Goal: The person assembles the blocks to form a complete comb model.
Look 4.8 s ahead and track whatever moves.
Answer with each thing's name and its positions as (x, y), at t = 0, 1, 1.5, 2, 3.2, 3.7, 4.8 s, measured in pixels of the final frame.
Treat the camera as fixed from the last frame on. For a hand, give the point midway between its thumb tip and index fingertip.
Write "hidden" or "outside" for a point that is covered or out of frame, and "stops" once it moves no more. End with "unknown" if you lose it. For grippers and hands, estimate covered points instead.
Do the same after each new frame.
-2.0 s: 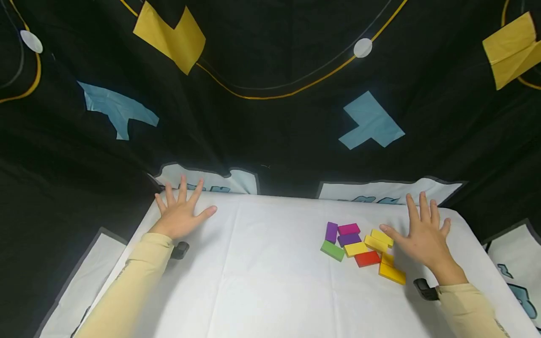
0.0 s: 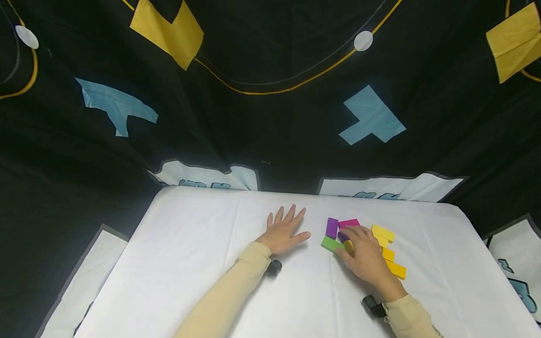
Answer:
purple rectangular block: (331, 227) (333, 228) (332, 227) (331, 225) (323, 224) (310, 223) (286, 220)
left hand: (300, 220) (324, 223) (325, 226) (325, 224) (317, 223) (305, 222) (282, 218)
right hand: (331, 239) (327, 249) (323, 249) stops

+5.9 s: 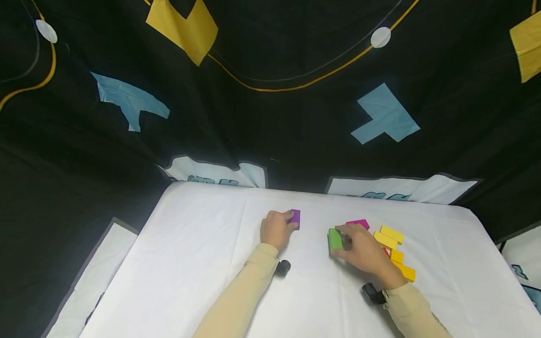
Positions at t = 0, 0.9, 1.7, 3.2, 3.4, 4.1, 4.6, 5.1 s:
green rectangular block: (335, 240) (318, 208) (303, 200) (297, 202) stops
right hand: (327, 239) (310, 207) (296, 198) (291, 199) (292, 199) (291, 199) (292, 198) (299, 198)

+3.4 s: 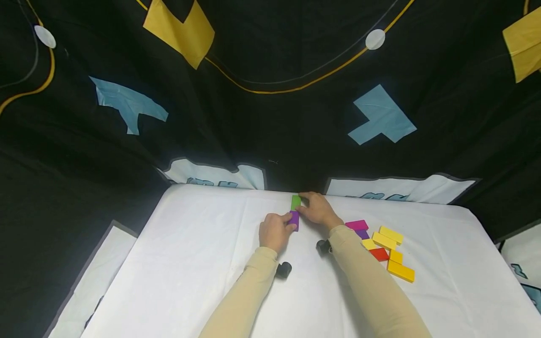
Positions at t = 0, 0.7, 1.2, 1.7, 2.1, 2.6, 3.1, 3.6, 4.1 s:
left hand: (287, 218) (287, 218) (288, 218) (288, 217) (284, 211) (286, 206) stops
right hand: (291, 200) (290, 200) (290, 200) (298, 199) (313, 201) (337, 210) (348, 223) (349, 230) (342, 224)

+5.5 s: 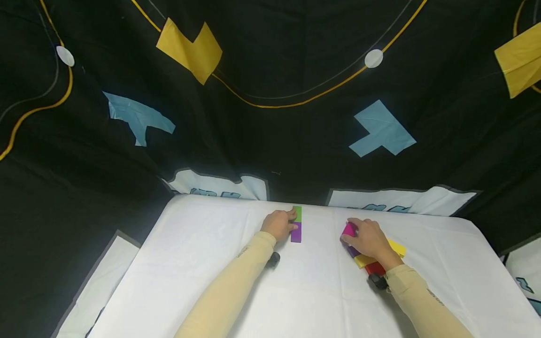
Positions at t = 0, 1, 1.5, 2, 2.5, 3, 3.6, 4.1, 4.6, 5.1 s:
magenta rectangular block: (348, 231) (332, 235) (322, 239) (311, 245) (302, 251) (296, 251) stops
right hand: (338, 229) (325, 233) (313, 238) (304, 245) (294, 249) (288, 250) stops

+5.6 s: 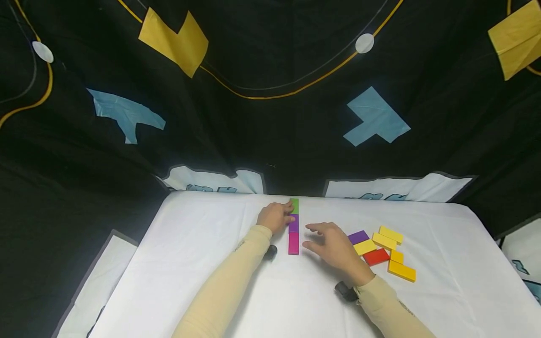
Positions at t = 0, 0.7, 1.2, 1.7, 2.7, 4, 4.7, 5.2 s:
small yellow-orange square block: (396, 256) (396, 256) (396, 256) (396, 256) (400, 255) (403, 254) (403, 249) (386, 246)
right hand: (298, 235) (350, 230) (379, 237) (393, 243) (394, 253) (393, 252) (394, 248) (377, 245)

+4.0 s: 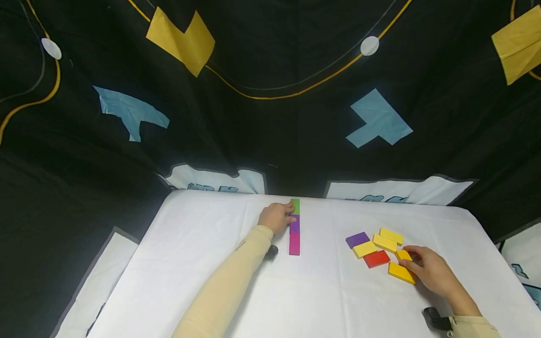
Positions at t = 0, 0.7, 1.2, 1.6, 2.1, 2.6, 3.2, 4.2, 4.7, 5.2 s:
small yellow-orange square block: (403, 255) (404, 251) (387, 247) (369, 247) (348, 249) (328, 254) (309, 260) (297, 263) stops
right hand: (394, 254) (394, 249) (378, 246) (359, 245) (338, 248) (318, 254) (301, 259) (290, 263) stops

